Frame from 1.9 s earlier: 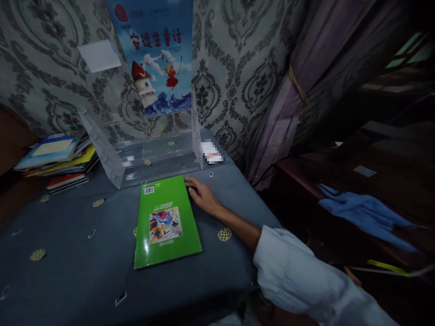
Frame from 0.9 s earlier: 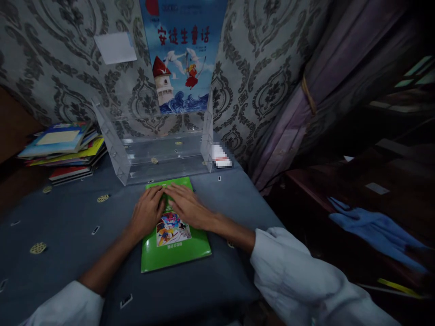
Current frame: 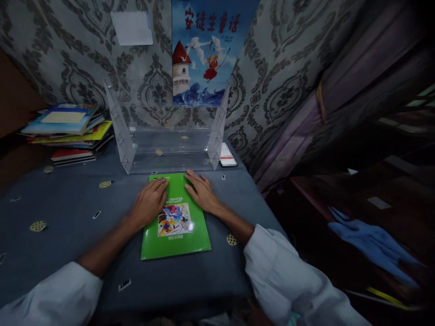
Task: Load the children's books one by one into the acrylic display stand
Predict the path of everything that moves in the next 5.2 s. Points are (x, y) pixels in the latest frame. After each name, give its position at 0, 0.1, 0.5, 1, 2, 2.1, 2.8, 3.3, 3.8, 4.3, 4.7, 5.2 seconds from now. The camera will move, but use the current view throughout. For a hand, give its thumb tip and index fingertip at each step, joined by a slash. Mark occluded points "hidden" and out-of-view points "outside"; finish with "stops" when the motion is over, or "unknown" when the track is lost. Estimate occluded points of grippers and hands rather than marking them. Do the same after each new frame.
left hand: (165, 191)/(170, 183) (166, 191)/(170, 183) (188, 226)/(195, 211) (197, 256)/(205, 238) (192, 240)/(201, 223) (179, 217)/(186, 204) (180, 178)/(186, 173) (186, 179)/(193, 174) (190, 209)/(203, 206) (187, 238)/(203, 235) (151, 225)/(164, 212) (145, 225)/(161, 212)
right hand: (185, 185)/(182, 176) (187, 184)/(182, 176) (187, 184)/(182, 175) (187, 184)/(181, 176) (191, 199)/(184, 189) (191, 199)/(184, 189) (192, 199)/(185, 190) (200, 190)/(193, 176) (200, 187)/(192, 178) (192, 203)/(187, 192) (180, 242)/(171, 225) (184, 267)/(168, 249)

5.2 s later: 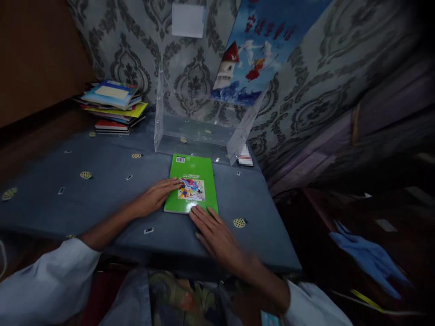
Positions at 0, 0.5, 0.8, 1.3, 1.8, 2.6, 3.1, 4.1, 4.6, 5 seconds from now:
green Journey to the West children's book: (192, 183) (192, 183) (185, 188) (170, 187) (171, 185) (173, 185) (175, 188) (187, 178) stops
left hand: (169, 193)/(184, 186) (176, 169)/(181, 162) (183, 167)/(184, 163) (201, 196)/(200, 179) (201, 193)/(199, 187) (203, 190)/(198, 188) (183, 192)/(184, 184) (189, 213)/(193, 195) (188, 208)/(193, 197) (188, 207)/(193, 197)
right hand: (197, 231)/(186, 214) (213, 214)/(204, 202) (207, 215)/(199, 204) (196, 217)/(185, 214) (228, 177)/(220, 174) (229, 179)/(222, 175) (214, 188)/(207, 181) (205, 176)/(201, 169) (213, 190)/(205, 186) (213, 191)/(206, 189)

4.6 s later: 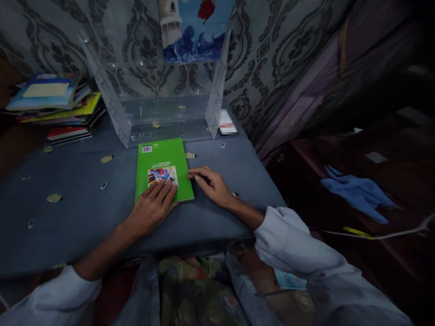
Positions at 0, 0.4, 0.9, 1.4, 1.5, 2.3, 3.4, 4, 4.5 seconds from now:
left hand: (174, 201)/(177, 188) (173, 200)/(178, 187) (174, 200)/(178, 187) (178, 216)/(179, 188) (178, 217)/(179, 187) (154, 160)/(155, 150) (163, 165)/(162, 149) (183, 204)/(197, 191) (175, 209)/(184, 188)
right hand: (194, 176)/(186, 173) (194, 177)/(187, 176) (193, 185)/(184, 184) (189, 199)/(184, 199) (189, 199)/(183, 199) (161, 169)/(155, 160) (178, 151)/(171, 145) (174, 153)/(170, 146) (174, 158)/(172, 146)

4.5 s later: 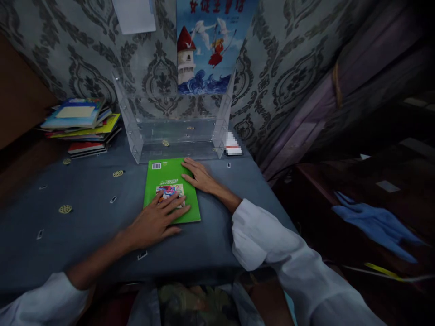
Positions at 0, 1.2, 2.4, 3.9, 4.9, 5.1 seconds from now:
green Journey to the West children's book: (171, 189) (172, 265) (176, 188) (178, 190) stops
left hand: (181, 229)/(190, 207) (141, 300)/(168, 264) (153, 175)/(149, 157) (159, 179)/(161, 174) (165, 172)/(171, 166) (173, 171)/(180, 164)
right hand: (181, 176)/(180, 164) (210, 254)/(195, 229) (203, 189)/(205, 200) (201, 182)/(195, 181) (199, 175)/(193, 170) (199, 175)/(194, 168)

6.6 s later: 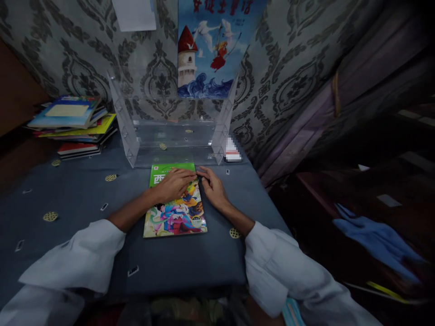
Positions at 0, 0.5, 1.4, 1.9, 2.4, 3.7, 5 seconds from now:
green Journey to the West children's book: (175, 198) (175, 198) (175, 198) (175, 198) (175, 198) (175, 198) (156, 205)
left hand: (188, 184)/(198, 180) (191, 209)/(203, 205) (191, 226)/(206, 221) (157, 176)/(166, 172) (154, 176)/(165, 172) (157, 178)/(165, 173) (189, 203)/(186, 189)
right hand: (202, 179)/(197, 168) (200, 179)/(196, 169) (196, 184)/(189, 176) (190, 186)/(184, 177) (155, 204)/(147, 192) (189, 248)/(188, 220) (138, 304)/(130, 279)

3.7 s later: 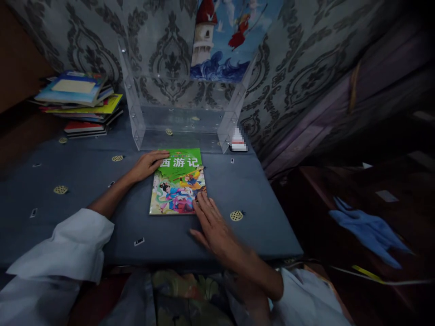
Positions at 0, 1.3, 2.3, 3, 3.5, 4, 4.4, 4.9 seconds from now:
green Journey to the West children's book: (178, 180) (162, 186) (162, 188) (163, 188) (163, 190) (164, 190) (168, 189) (173, 181)
left hand: (164, 160)/(171, 157) (194, 186)/(191, 173) (193, 181)/(189, 179) (193, 179)/(188, 179) (194, 181)/(190, 180) (181, 186)/(180, 175) (161, 185)/(158, 173) (167, 178)/(163, 169)
right hand: (191, 226)/(194, 200) (145, 267)/(138, 247) (215, 161)/(208, 160) (217, 162)/(210, 158) (216, 165)/(209, 159) (205, 174)/(199, 168) (194, 178)/(191, 168) (191, 167)/(189, 156)

